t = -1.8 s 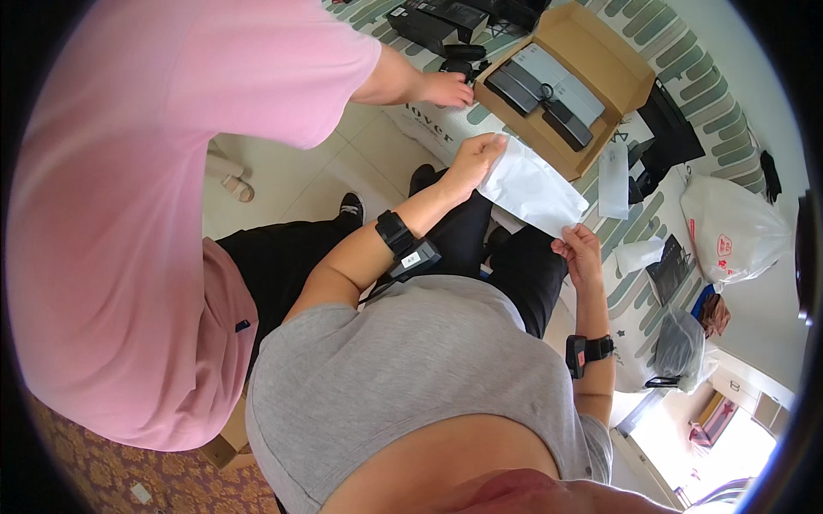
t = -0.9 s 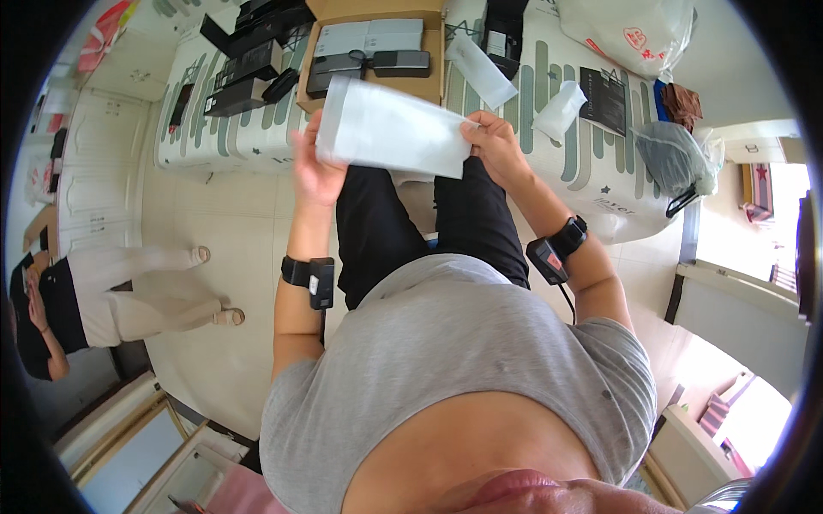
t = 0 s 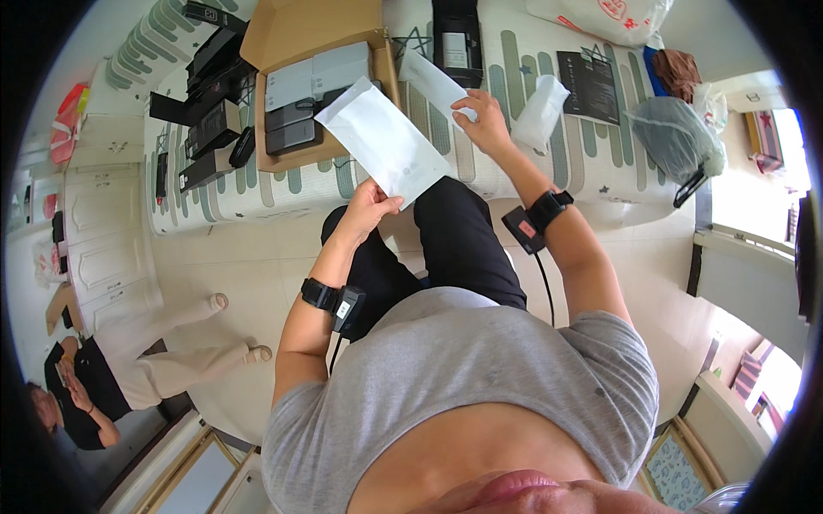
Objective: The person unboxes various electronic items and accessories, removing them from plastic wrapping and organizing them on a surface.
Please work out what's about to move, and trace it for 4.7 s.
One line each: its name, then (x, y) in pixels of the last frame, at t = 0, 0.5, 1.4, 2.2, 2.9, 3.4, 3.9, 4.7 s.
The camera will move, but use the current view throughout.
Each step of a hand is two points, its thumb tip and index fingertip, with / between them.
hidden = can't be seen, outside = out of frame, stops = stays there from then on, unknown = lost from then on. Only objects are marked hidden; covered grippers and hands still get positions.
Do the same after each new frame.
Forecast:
wide white plastic sleeve: (382, 141) (391, 153) (353, 172) (356, 169) (324, 184) (379, 71) (374, 63) (362, 54)
narrow white plastic sleeve: (436, 86) (433, 97) (381, 161) (371, 155) (331, 177) (389, 64) (382, 58) (372, 48)
left hand: (404, 199)/(403, 182) (393, 197)/(396, 179) (346, 187)/(368, 190) (378, 191)/(382, 186) (312, 195)/(315, 181) (300, 214)/(303, 200) (295, 252)/(295, 239) (301, 242)/(302, 231)
right hand: (454, 120)/(454, 111) (445, 112)/(441, 103) (413, 139)/(401, 147) (384, 169)/(386, 162) (351, 175)/(354, 168) (396, 66)/(405, 62) (385, 84)/(394, 81) (383, 90)/(384, 54)

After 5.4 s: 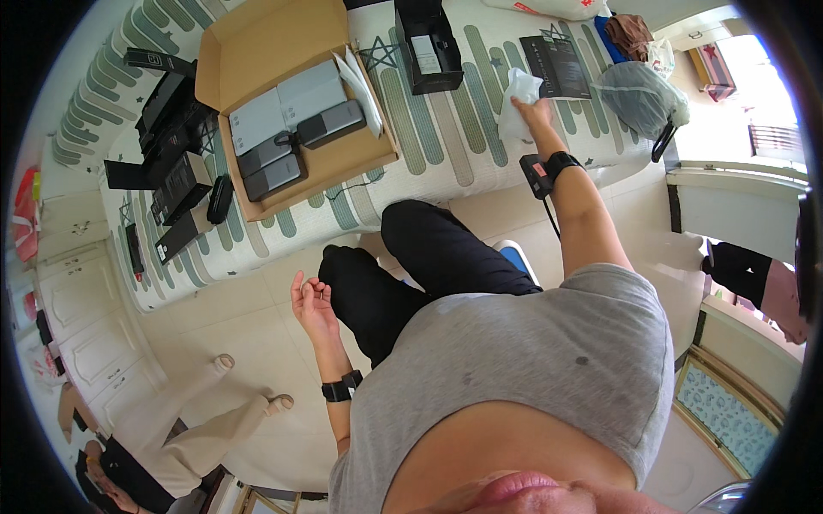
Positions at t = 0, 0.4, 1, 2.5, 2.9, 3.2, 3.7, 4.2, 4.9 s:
crinkled white plastic sleeve: (518, 105) (464, 131) (412, 211) (492, 106) (502, 108) (491, 107) (496, 105) (501, 116) (498, 110)
left hand: (307, 284)/(301, 272) (360, 248)/(343, 222) (408, 247)/(398, 240) (315, 280)/(316, 266) (310, 308)/(311, 297) (314, 306)/(314, 294) (326, 289)/(330, 277) (341, 266)/(344, 255) (356, 246)/(360, 236)
right hand: (519, 99)/(541, 97) (462, 154)/(469, 119) (442, 213)/(429, 179) (503, 118)/(506, 107) (519, 130)/(521, 112) (500, 142)/(518, 129) (486, 139)/(498, 134) (491, 147)/(492, 148) (606, 147)/(599, 150)

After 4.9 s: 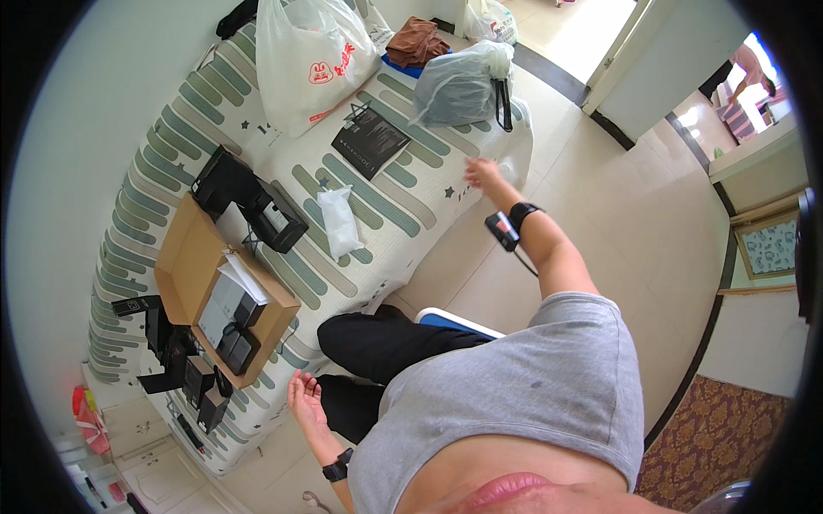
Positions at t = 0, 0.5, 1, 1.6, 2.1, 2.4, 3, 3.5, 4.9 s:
left hand: (295, 380)/(298, 373) (292, 386)/(294, 377) (295, 389)/(297, 381) (287, 423)/(287, 415) (289, 427)/(288, 419) (288, 426)/(288, 418) (316, 441)/(316, 433) (315, 448)/(323, 445) (223, 435)/(211, 429)
right hand: (465, 159)/(466, 165) (510, 109)/(508, 112) (500, 111)/(507, 112) (498, 23)/(495, 25) (477, 8)/(482, 16) (398, 91)/(393, 58) (391, 241)/(385, 227) (364, 291)/(355, 275) (355, 354)/(330, 340)

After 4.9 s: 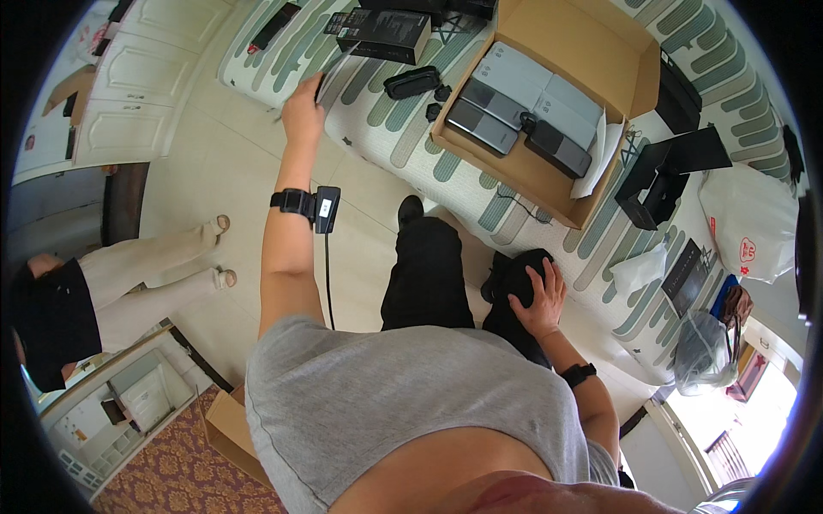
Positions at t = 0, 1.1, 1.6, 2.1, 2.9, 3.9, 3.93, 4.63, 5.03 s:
flat black printed packaging sleeve: (332, 75) (536, 326) (536, 318) (516, 284) (331, 113) (389, 71) stops
left hand: (317, 96)/(319, 74) (509, 287)/(519, 271) (507, 302)/(515, 285) (460, 282)/(473, 276) (321, 144)/(325, 145) (315, 205)/(317, 212) (317, 205)/(318, 212) (413, 154)/(410, 154) (460, 133)/(457, 134)
right hand: (516, 299)/(530, 269) (576, 312)/(574, 297) (565, 316)/(564, 297) (541, 299)/(538, 288) (561, 250)/(554, 242) (525, 336)/(531, 335) (520, 346)/(528, 344) (549, 372)/(545, 371) (524, 429)/(518, 428)

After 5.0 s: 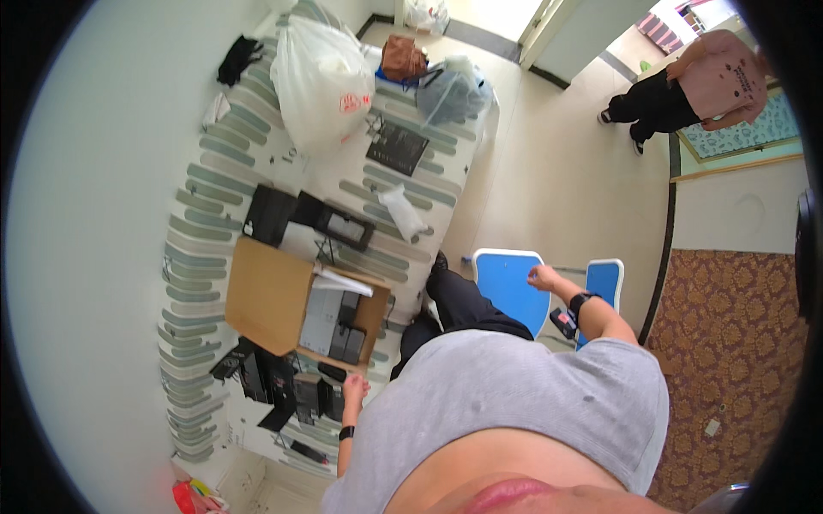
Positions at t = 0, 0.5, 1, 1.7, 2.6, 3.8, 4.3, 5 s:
crinkled white plastic sleeve: (403, 213) (403, 213) (403, 213) (401, 219) (477, 144) (499, 125) (500, 120) (525, 122)
left hand: (359, 374)/(360, 373) (343, 306)/(345, 308) (374, 217)/(373, 216) (394, 218)/(388, 201) (457, 156)/(462, 148) (501, 124)/(505, 120) (479, 118)/(487, 109) (473, 103)/(475, 103)
right hand: (527, 285)/(530, 284) (528, 211)/(529, 201) (493, 128)/(491, 120) (566, 254)/(564, 248) (503, 138)/(501, 132) (516, 117)/(508, 120) (533, 113)/(534, 119) (552, 130)/(545, 129)

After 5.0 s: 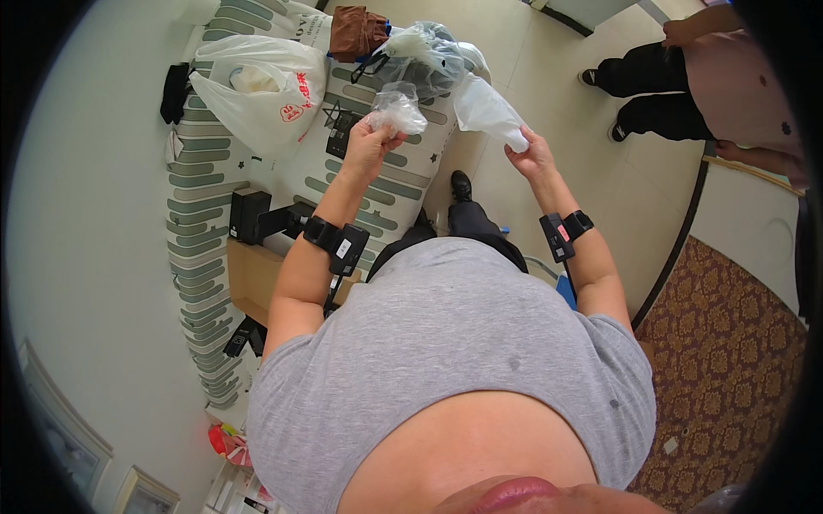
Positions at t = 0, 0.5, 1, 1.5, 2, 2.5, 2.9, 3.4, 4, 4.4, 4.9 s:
crinkled white plastic sleeve: (489, 112) (475, 136) (423, 153) (368, 190) (334, 190) (334, 190) (334, 190) (334, 190) (334, 190) (334, 190) hidden
gray drawstring trash bag: (422, 59) (422, 59) (422, 59) (422, 59) (422, 59) (422, 59) (417, 70) (415, 75) (417, 68) (411, 60) (416, 58)
crumpled clear plastic wrap: (397, 111) (347, 153) (324, 200) (306, 229) (304, 226) (303, 201) (335, 116) (351, 113) (374, 92) (423, 53) (379, 61)
left hand: (392, 123)/(396, 120) (348, 168)/(348, 158) (319, 202)/(323, 196) (303, 228)/(306, 222) (301, 225)/(303, 219) (302, 201)/(307, 194) (322, 124)/(333, 116) (343, 112)/(343, 111) (367, 84)/(363, 78) (425, 50)/(426, 45) (377, 52)/(385, 50)
right hand: (522, 125)/(515, 121) (511, 146)/(503, 144) (453, 145)/(447, 145) (385, 172)/(383, 176) (411, 162)/(411, 170) (442, 127)/(439, 132) (438, 70)/(445, 53) (442, 20)/(438, 25) (453, 20)/(443, 20) (451, 30)/(436, 27) (447, 13)/(441, 12)

